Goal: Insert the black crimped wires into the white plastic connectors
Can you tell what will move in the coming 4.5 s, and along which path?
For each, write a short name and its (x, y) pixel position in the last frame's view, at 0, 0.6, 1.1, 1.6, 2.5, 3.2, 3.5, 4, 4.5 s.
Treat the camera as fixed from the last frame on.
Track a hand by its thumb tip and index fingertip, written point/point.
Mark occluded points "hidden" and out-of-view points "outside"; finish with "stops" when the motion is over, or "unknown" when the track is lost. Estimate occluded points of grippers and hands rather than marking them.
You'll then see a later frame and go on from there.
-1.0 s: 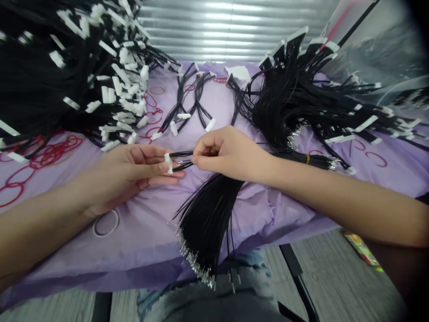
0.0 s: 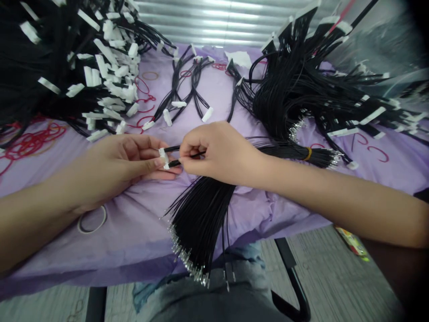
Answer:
white plastic connector with black wires: (164, 159) (164, 159) (165, 158) (157, 146) (164, 154) stops
black crimped wire: hidden hidden hidden (198, 189) (178, 144) (181, 146) (180, 154) (182, 147) (178, 150)
left hand: (168, 162)/(171, 152) (171, 163)/(175, 153) (174, 163)/(175, 154) (162, 146)/(164, 140) (173, 157)/(175, 149) (173, 157)/(174, 149) (174, 158)/(176, 152) (174, 156)/(175, 151) (176, 158)/(178, 153)
right hand: (184, 159)/(186, 165) (180, 161)/(185, 168) (174, 162)/(183, 168) (192, 201)/(195, 204) (186, 143)/(190, 151) (191, 147)/(193, 154) (189, 155)/(193, 160) (194, 147)/(197, 156) (187, 151)/(187, 158)

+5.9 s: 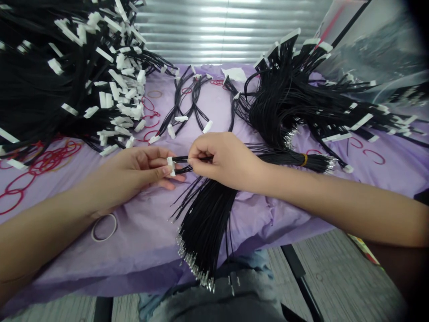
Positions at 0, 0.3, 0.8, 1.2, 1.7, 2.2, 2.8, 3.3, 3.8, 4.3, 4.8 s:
white plastic connector with black wires: (171, 166) (170, 167) (171, 169) (171, 169) (171, 169) (172, 170) (172, 171) (172, 173) (171, 163) (162, 156) (168, 166)
black crimped wire: (186, 161) (184, 163) (183, 165) (183, 165) (182, 165) (182, 166) (181, 167) (180, 169) hidden hidden hidden
black crimped wire: hidden hidden hidden hidden hidden hidden hidden hidden hidden (185, 197) (184, 163)
left hand: (180, 168)/(181, 164) (180, 169)/(181, 165) (180, 170)/(181, 168) (180, 170)/(184, 168) (179, 171)/(183, 169) (178, 171)/(183, 169) (180, 173)/(182, 169) (181, 176)/(184, 171) (179, 166)/(184, 159) (168, 155)/(170, 153) (175, 169)/(179, 164)
right hand: (195, 163)/(197, 168) (193, 167)/(194, 172) (189, 166)/(190, 169) (190, 167)/(191, 171) (187, 167)/(188, 171) (187, 167)/(194, 175) (188, 169)/(189, 175) (181, 167)/(185, 172) (183, 161)/(181, 154) (189, 192)/(192, 193) (191, 167)/(193, 171)

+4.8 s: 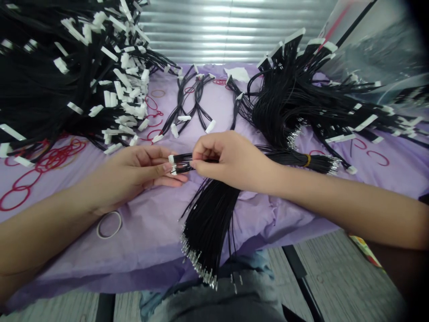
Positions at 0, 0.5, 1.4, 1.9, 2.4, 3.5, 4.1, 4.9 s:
black crimped wire: (188, 162) (195, 159) (192, 163) (189, 165) (184, 167) (182, 169) (188, 168) (185, 169)
left hand: (179, 168)/(183, 163) (179, 168)/(182, 161) (182, 170)/(182, 164) (183, 169)/(183, 166) (184, 170)/(186, 167) (184, 169)/(187, 168) (187, 172)/(187, 167) (188, 174)/(186, 171)
right hand: (195, 166)/(197, 170) (204, 161)/(207, 165) (200, 165)/(199, 169) (196, 166)/(196, 171) (192, 168)/(193, 173) (186, 168)/(191, 175) (188, 172)/(189, 173) (191, 172)/(190, 177)

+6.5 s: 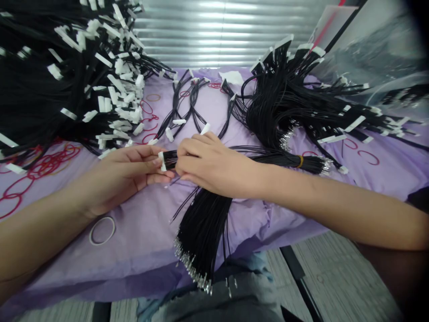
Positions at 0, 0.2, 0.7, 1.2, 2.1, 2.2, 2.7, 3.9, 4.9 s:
white plastic connector with black wires: (162, 161) (163, 162) (165, 164) (158, 153) (158, 159) (158, 156) (159, 162) stops
black crimped wire: (178, 179) (178, 164) (180, 163) hidden hidden hidden hidden hidden hidden
black crimped wire: hidden hidden hidden (191, 193) (181, 189) (177, 187) (184, 161) (182, 164) (176, 157)
left hand: (168, 162)/(172, 158) (169, 165)/(173, 161) (171, 167)/(177, 166) (161, 152)/(169, 139) (165, 164)/(170, 155) (163, 159)/(168, 154) (173, 166)/(173, 167) stops
right hand: (182, 169)/(182, 173) (183, 163)/(186, 167) (186, 164)/(187, 169) (188, 151)/(184, 153) (191, 185)/(187, 188) (187, 183)/(182, 188) (195, 163)/(199, 169) (185, 164)/(186, 164) (185, 152)/(168, 151)

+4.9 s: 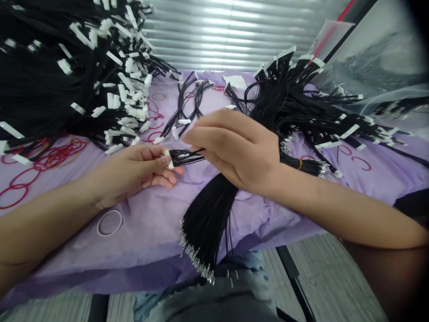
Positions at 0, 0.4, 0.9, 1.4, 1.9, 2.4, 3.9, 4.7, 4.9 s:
black crimped wire: (191, 152) (185, 155) (186, 160) (183, 163) (180, 164) (184, 150) hidden hidden hidden
black crimped wire: hidden hidden hidden hidden hidden hidden hidden (180, 175) (189, 162)
left hand: (178, 163)/(181, 165) (177, 168)/(178, 171) (178, 169)/(179, 171) (179, 172)/(176, 162) (179, 170)/(175, 161) (181, 169)/(180, 166) (176, 166)/(174, 158) (181, 166)/(178, 160) (180, 167)/(179, 169)
right hand: (197, 149)/(180, 147) (183, 153)/(188, 161) (192, 162)/(199, 166) (190, 167)/(197, 173) (179, 166)/(187, 168) (192, 144)/(187, 153) (192, 199)/(192, 195) (192, 171)/(196, 179) (194, 161)/(202, 168)

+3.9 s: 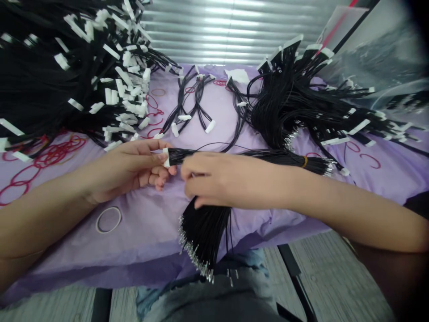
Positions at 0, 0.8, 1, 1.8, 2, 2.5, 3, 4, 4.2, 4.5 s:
white plastic connector with black wires: (166, 157) (169, 159) (170, 161) (171, 164) (172, 164) (173, 165) stops
black crimped wire: hidden (177, 172) (187, 160) (190, 161) (190, 162) (191, 163) (188, 166) (184, 167) stops
left hand: (174, 164)/(173, 155) (180, 163)/(176, 157) (178, 165)/(177, 166) (177, 164)/(177, 164) (178, 164)/(178, 165) (181, 167)/(177, 167) (183, 172)/(177, 168) stops
right hand: (191, 197)/(190, 193) (189, 169)/(194, 177) (192, 158)/(201, 165) (198, 161)/(203, 168) (198, 164)/(203, 172) (198, 162)/(203, 171) (195, 166)/(200, 173) (191, 165)/(194, 174) (193, 168)/(197, 178) (190, 166)/(190, 176)

